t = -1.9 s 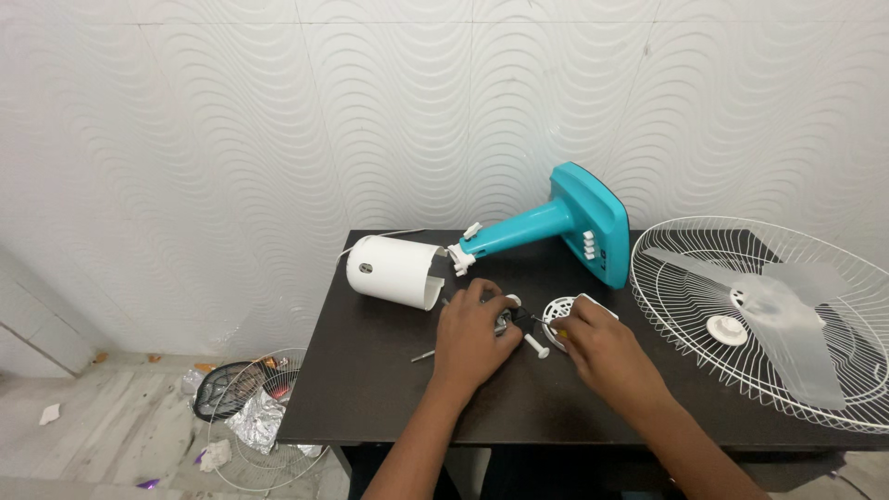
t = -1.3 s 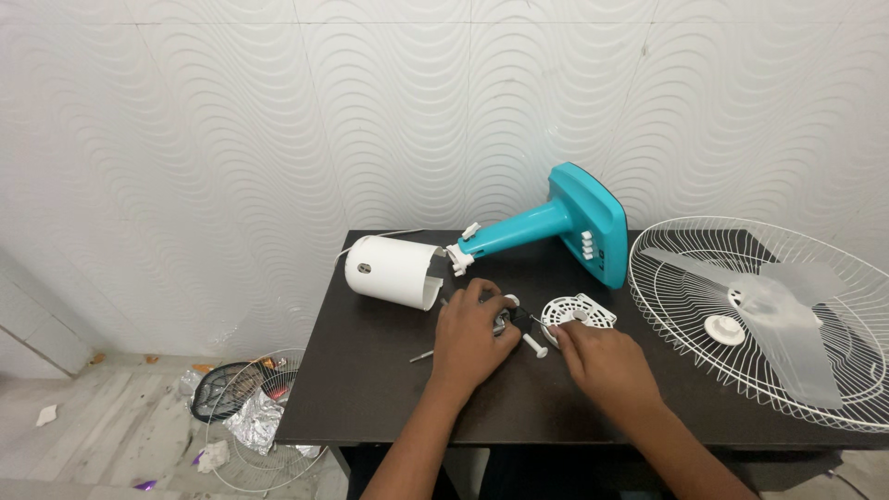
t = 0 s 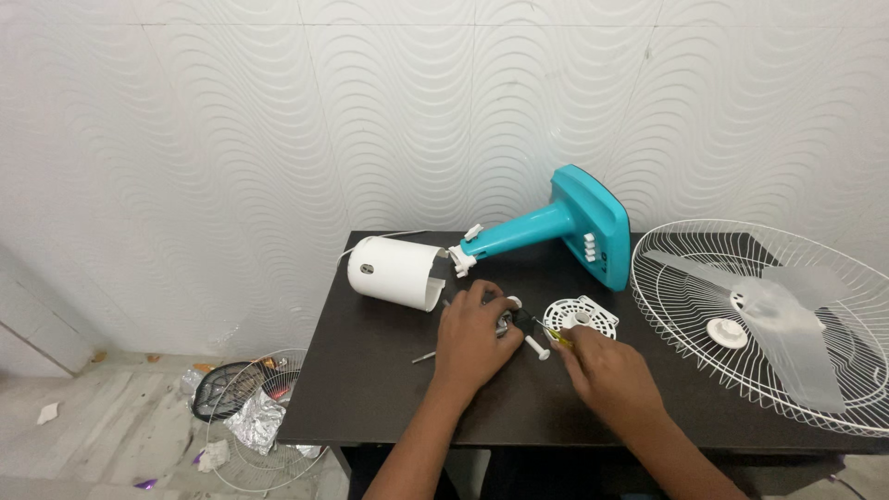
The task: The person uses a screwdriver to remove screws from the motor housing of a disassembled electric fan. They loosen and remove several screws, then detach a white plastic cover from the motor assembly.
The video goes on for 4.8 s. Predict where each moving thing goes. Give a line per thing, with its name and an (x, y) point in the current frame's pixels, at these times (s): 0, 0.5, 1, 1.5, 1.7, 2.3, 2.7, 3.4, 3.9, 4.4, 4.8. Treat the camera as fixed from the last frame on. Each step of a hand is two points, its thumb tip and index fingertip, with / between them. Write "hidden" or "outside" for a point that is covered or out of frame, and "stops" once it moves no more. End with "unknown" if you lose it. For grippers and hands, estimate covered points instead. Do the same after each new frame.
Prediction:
yellow-handled screwdriver: (558, 336) (561, 336) (558, 334) (557, 335) (566, 343) (558, 339) (559, 334) (562, 347) (566, 344) (595, 336) (565, 349)
grey metal fan motor: (499, 322) (499, 323) (498, 323) (501, 324) (500, 323) (498, 323) (499, 324) (486, 336) (489, 330) (501, 327) (500, 327)
left hand: (513, 332)/(512, 310) (513, 332)/(513, 310) (514, 332)/(513, 310) (515, 333)/(515, 311) (515, 333)/(514, 312) (515, 333)/(513, 309) (513, 333)/(514, 310) (442, 369)/(432, 366) (480, 399)/(467, 386) (447, 358)/(445, 352) (438, 339)/(437, 336)
right hand: (553, 349)/(567, 339) (560, 350)/(572, 340) (558, 347)/(577, 349) (564, 344)/(580, 348) (563, 353)/(570, 337) (557, 349)/(570, 338) (567, 334)/(584, 364) (547, 355)/(569, 365) (556, 348)/(566, 352) (577, 331)/(573, 355) (548, 351)/(553, 362)

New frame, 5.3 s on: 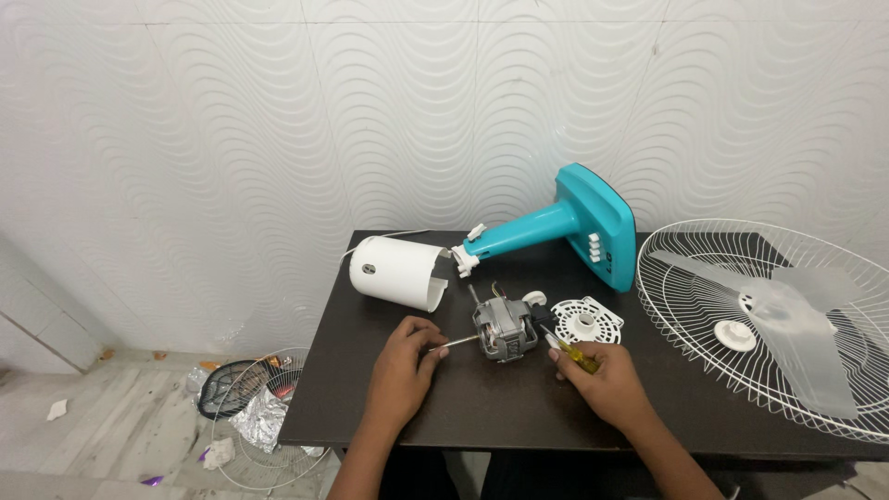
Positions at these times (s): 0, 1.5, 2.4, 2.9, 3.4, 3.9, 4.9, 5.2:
yellow-handled screwdriver: (572, 353) (587, 349) (571, 358) (564, 358) (564, 358) (563, 359) (554, 357) (554, 356)
grey metal fan motor: (506, 328) (513, 347) (501, 335) stops
left hand: (445, 352)/(444, 343) (519, 391)/(509, 318) (506, 371)/(493, 298) (508, 373)/(494, 299) (512, 374)/(495, 300) stops
right hand: (554, 356)/(554, 363) (572, 353)/(571, 330) (565, 365)/(559, 352) (561, 371)/(554, 354) (562, 369)/(554, 354) (560, 370)/(554, 355) (554, 369)/(549, 354) (550, 365)/(544, 351)

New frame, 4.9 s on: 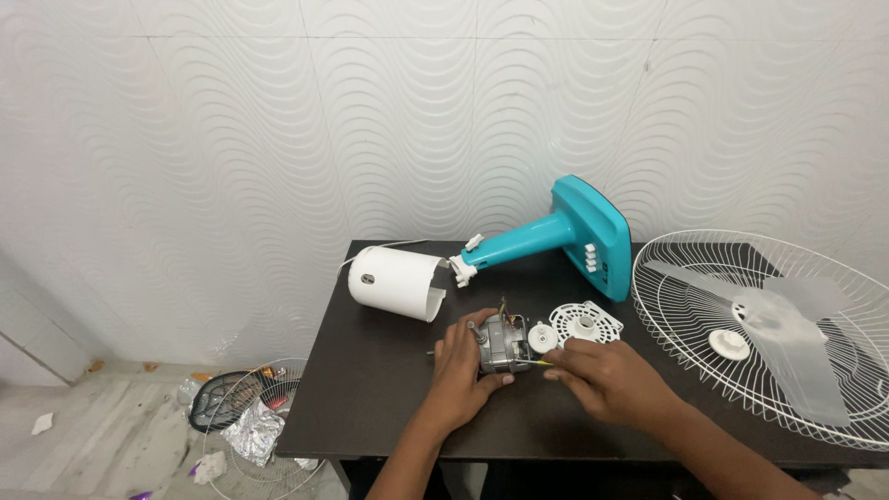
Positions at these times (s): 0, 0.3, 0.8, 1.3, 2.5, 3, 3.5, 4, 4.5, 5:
yellow-handled screwdriver: (553, 364) (553, 363) (555, 347) (584, 352) (589, 341) (585, 340) (605, 343) (614, 338) (572, 344) (560, 332)
grey metal fan motor: (501, 344) (503, 345) (499, 343) (499, 338) (505, 325) (506, 325) (509, 325) (490, 325) stops
left hand: (514, 385)/(494, 312) (512, 384)/(493, 313) (513, 383)/(491, 313) (511, 375)/(482, 305) (515, 338)/(492, 313) (514, 327)/(492, 322) (515, 323)/(484, 322) (488, 309)/(456, 331) (400, 327)/(410, 268) (413, 327)/(407, 263)
right hand: (553, 376)/(548, 361) (549, 372)/(543, 358) (551, 355)/(553, 344) (568, 351)/(565, 353) (578, 340)/(569, 332) (574, 338)/(566, 333) (588, 334)/(576, 334) (596, 331)/(585, 335) (538, 335)/(547, 320) (533, 325)/(533, 323)

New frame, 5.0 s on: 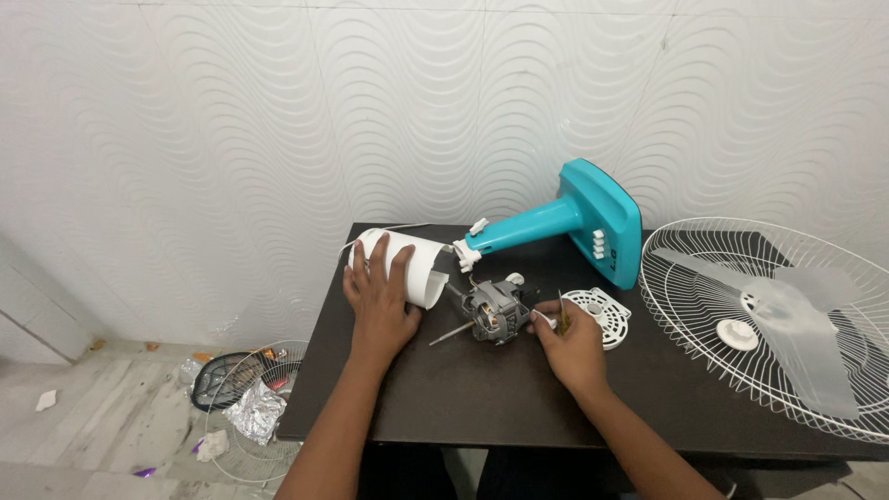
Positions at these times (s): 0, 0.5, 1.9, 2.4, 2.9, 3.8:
yellow-handled screwdriver: (563, 321) (532, 306) (574, 315) (655, 322) (580, 318) (554, 270)
grey metal fan motor: (496, 311) (472, 312) stops
white cylindrical motor housing: (397, 268) (423, 269) (425, 263) (420, 267) (423, 267) (398, 266)
left hand: (415, 314)/(410, 250) (413, 314)/(426, 249) (416, 286)/(405, 260) (415, 289)/(402, 256) (427, 295)/(405, 247) (416, 299)/(375, 246)
right hand: (535, 314)/(536, 312) (508, 308)/(512, 306) (544, 304)/(545, 306) (618, 316)/(626, 310) (539, 314)/(550, 293) (523, 267)/(532, 267)

